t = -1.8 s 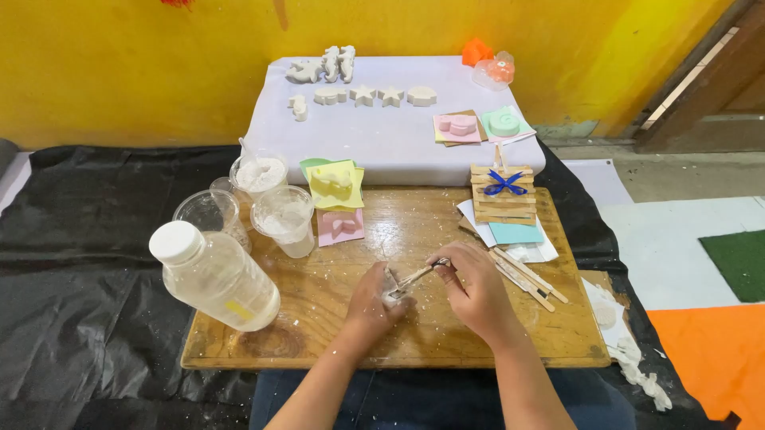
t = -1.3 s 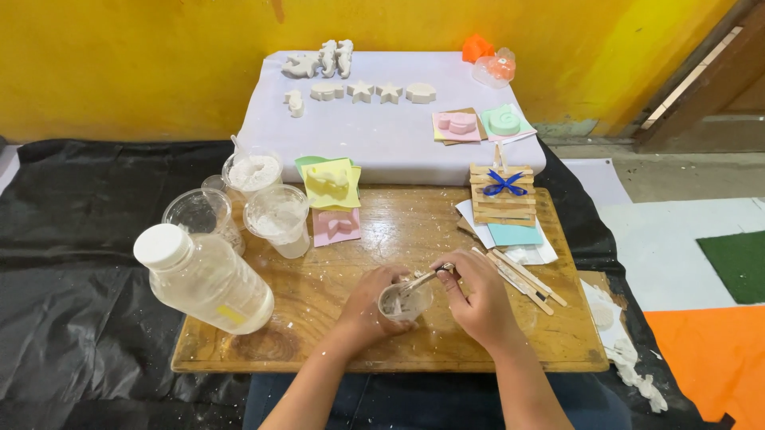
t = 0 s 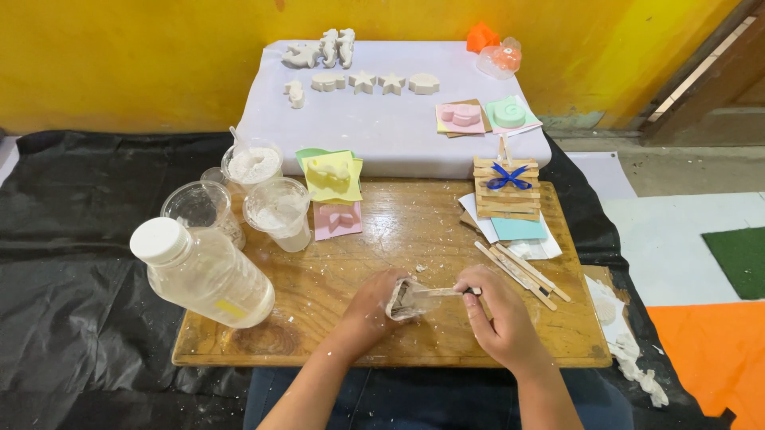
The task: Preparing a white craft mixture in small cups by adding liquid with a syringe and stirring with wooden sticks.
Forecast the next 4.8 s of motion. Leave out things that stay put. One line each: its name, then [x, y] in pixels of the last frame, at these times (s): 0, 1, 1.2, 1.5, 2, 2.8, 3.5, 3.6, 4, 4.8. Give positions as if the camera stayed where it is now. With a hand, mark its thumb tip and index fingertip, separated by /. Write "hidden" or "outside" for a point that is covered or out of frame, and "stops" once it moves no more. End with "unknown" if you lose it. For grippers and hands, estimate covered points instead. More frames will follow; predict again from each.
small clear plastic cup with plaster residue: [405, 299] [383, 285] [386, 286] [382, 283] [383, 288] [370, 278] [361, 280] [357, 276] [379, 287] [349, 306]
plaster-coated wooden stirrer with black tape: [442, 291] [462, 255] [452, 261] [458, 253] [450, 245] [417, 237] [389, 231] [398, 227] [384, 271] [355, 284]
left hand: [421, 319]/[412, 285] [403, 294]/[385, 270] [407, 298]/[386, 267] [402, 294]/[382, 270] [400, 294]/[385, 270] [390, 285]/[368, 259] [383, 288]/[365, 265] [383, 283]/[361, 259] [401, 297]/[382, 261] [382, 324]/[345, 290]
right hand: [468, 295]/[454, 292] [481, 269]/[481, 263] [470, 275]/[469, 269] [474, 267]/[474, 261] [466, 256]/[460, 254] [436, 248]/[425, 251] [403, 242]/[395, 237] [421, 234]/[415, 228] [410, 268]/[391, 264] [535, 284]/[531, 285]

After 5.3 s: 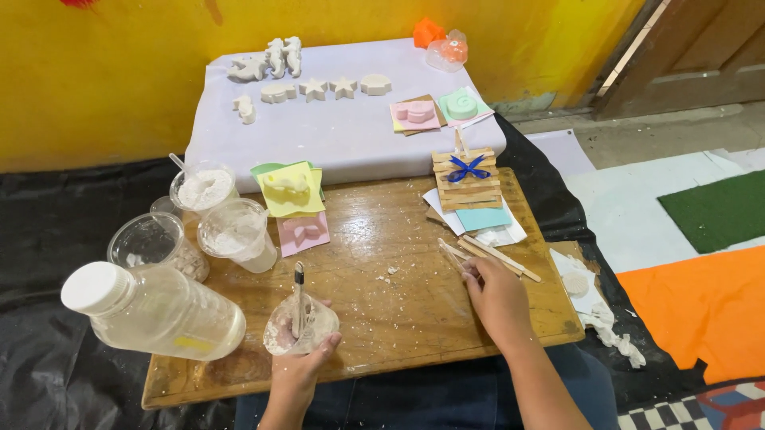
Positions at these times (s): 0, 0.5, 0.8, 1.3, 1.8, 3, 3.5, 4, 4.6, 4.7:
small clear plastic cup with plaster residue: [301, 327] [285, 328] [286, 328] [288, 326] [287, 329] [289, 332] [291, 332] stops
plaster-coated wooden stirrer with black tape: [299, 301] [284, 304] [288, 303] [288, 301] [287, 303] [293, 308] [299, 309] stops
plain wooden popsicle stick: [483, 252] [487, 252] [488, 249] [456, 263] [433, 240] [365, 245] [330, 198] [352, 197] [340, 230] [346, 243]
pink starfish mold: [304, 232] [304, 232] [304, 232] [304, 232] [304, 232] [304, 232] [304, 232] [304, 232] [306, 253] [308, 260]
stack of yellow and green molds: [288, 189] [288, 189] [288, 189] [288, 189] [288, 189] [288, 189] [288, 189] [288, 189] [295, 203] [296, 207]
right hand: [466, 274]/[463, 269] [516, 266]/[510, 268] [512, 260]/[512, 254] [473, 282]/[467, 272] [451, 265]/[445, 267] [398, 245]/[398, 257] [352, 205]/[356, 208] [379, 200]/[379, 201] [359, 234]/[366, 238] [378, 238]/[369, 246]

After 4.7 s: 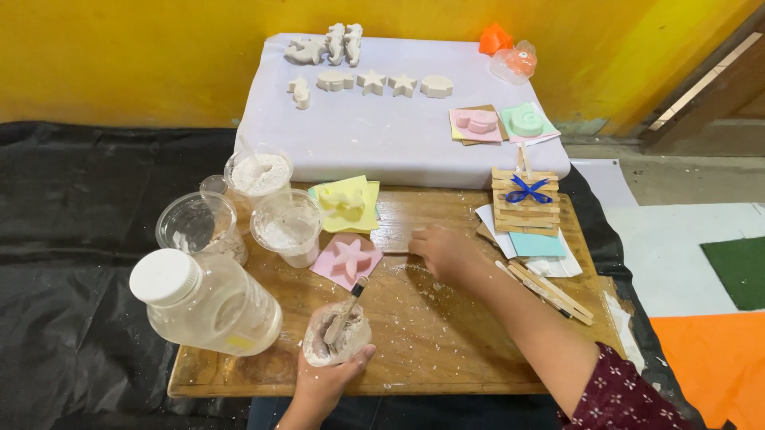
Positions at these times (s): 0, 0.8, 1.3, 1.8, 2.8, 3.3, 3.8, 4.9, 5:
small clear plastic cup with plaster residue: [336, 336] [353, 276] [349, 275] [351, 279] [337, 372] outside outside outside outside
plaster-coated wooden stirrer with black tape: [345, 311] [360, 255] [359, 254] [360, 256] [341, 342] [367, 414] [356, 421] outside outside
plain wooden popsicle stick: [400, 253] [426, 273] [454, 192] [451, 262] [489, 281] [450, 302] [434, 345] [328, 330] [363, 315]
pink starfish mold: [347, 260] [355, 247] stops
left hand: [372, 345]/[346, 310] [388, 291]/[367, 281] [382, 285]/[369, 276] [383, 289]/[358, 275] [374, 391]/[337, 337] outside/[366, 403] outside/[358, 406] outside/[304, 429] outside/[305, 428]
right hand: [427, 250]/[415, 257] [445, 280]/[440, 279] [459, 219]/[460, 219] [461, 278]/[465, 290] [497, 303]/[492, 303] [463, 323]/[461, 329] [467, 342]/[459, 349] [345, 354]/[341, 349] [374, 337]/[375, 340]

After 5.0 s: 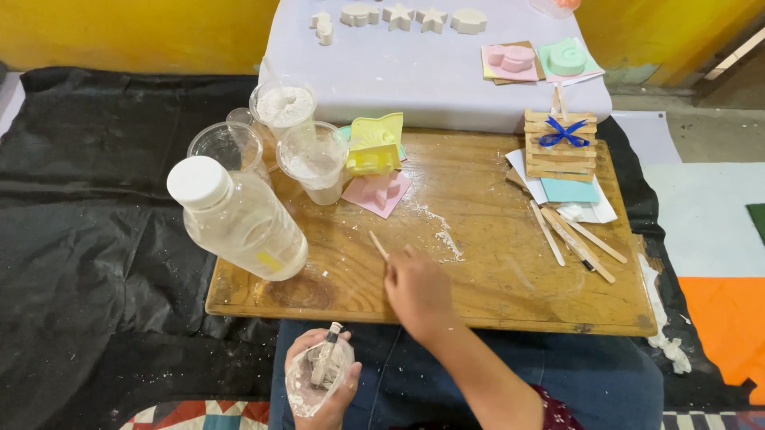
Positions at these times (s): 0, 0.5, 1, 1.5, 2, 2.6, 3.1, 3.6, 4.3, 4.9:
small clear plastic cup with plaster residue: [319, 375] [330, 372] [342, 372] [346, 370] [399, 372] [424, 350] [426, 346] [427, 345] [421, 345] [419, 346]
plaster-coated wooden stirrer with black tape: [325, 354] [340, 351] [353, 351] [359, 350] [412, 360] [440, 342] [443, 337] [444, 335] [439, 337] [431, 339]
plain wooden popsicle stick: [381, 248] [341, 224] [431, 211] [421, 198] [421, 230] [447, 240] [435, 236] [476, 250] [421, 256] [416, 330]
left hand: [358, 366]/[325, 339] [368, 366]/[338, 337] [377, 366]/[350, 338] [381, 370]/[354, 340] [420, 390]/[401, 352] [437, 383]/[428, 330] [435, 380]/[439, 332] [437, 376]/[435, 337] [433, 379]/[434, 335] [429, 376]/[427, 354]
right hand: [392, 269]/[392, 272] [349, 245]/[348, 252] [442, 232]/[437, 205] [440, 195]/[437, 204] [461, 231]/[446, 238] [466, 258]/[460, 259] [458, 237]/[455, 249] [493, 265]/[487, 265] [443, 263]/[446, 272] [447, 328]/[445, 327]

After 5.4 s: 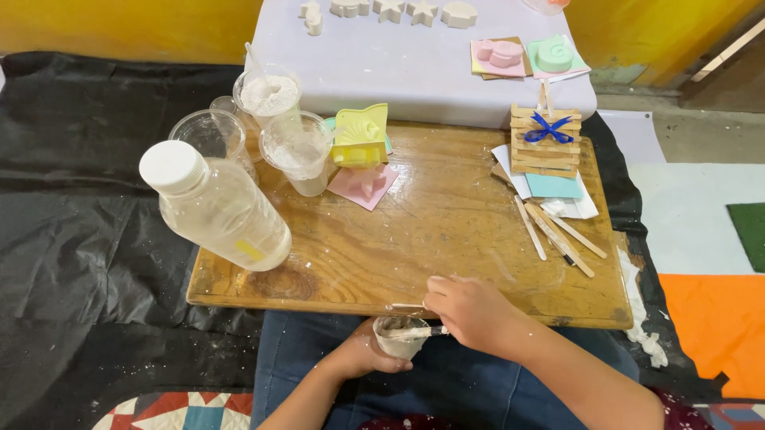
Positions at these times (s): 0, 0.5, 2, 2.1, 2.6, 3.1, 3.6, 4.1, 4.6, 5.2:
small clear plastic cup with plaster residue: [400, 336] [402, 337] [389, 324] [390, 330] [347, 314] [371, 270] [379, 261] [380, 273] stops
plaster-coated wooden stirrer with black tape: [416, 332] [417, 333] [427, 322] [425, 324] [415, 293] [415, 247] [412, 230] [374, 238] [362, 228] [364, 228]
plain wooden popsicle stick: [410, 306] [410, 319] [487, 257] stops
left hand: [412, 366]/[417, 332] [412, 369]/[421, 326] [409, 335]/[404, 304] [407, 339]/[399, 301] [374, 337]/[361, 295] [395, 284]/[372, 248] [409, 297]/[356, 224] [382, 241]/[376, 237] [365, 233]/[366, 227] [367, 234]/[367, 232]
right hand: [443, 312]/[442, 316] [433, 315]/[438, 321] [456, 328]/[448, 326] [452, 327]/[445, 327] [462, 287]/[454, 287] [454, 243]/[444, 244] [438, 227]/[428, 227] [388, 240]/[381, 205] [378, 258]/[380, 258] [387, 254]/[390, 262]

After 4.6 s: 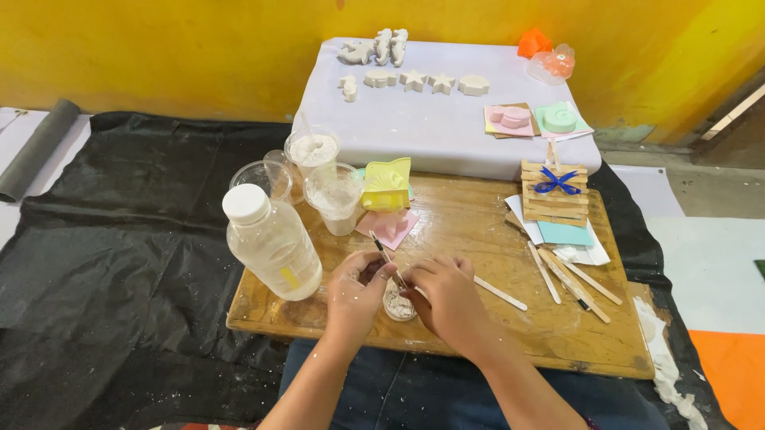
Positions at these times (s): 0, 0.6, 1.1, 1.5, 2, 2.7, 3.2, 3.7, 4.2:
right hand: [402, 289]/[403, 290] [410, 288]/[411, 295] [420, 289]/[416, 300] [403, 296]/[418, 294] [409, 294]/[420, 302] [404, 296]/[416, 297] [409, 290]/[416, 299] [405, 299]/[414, 296] [407, 294]/[411, 293]

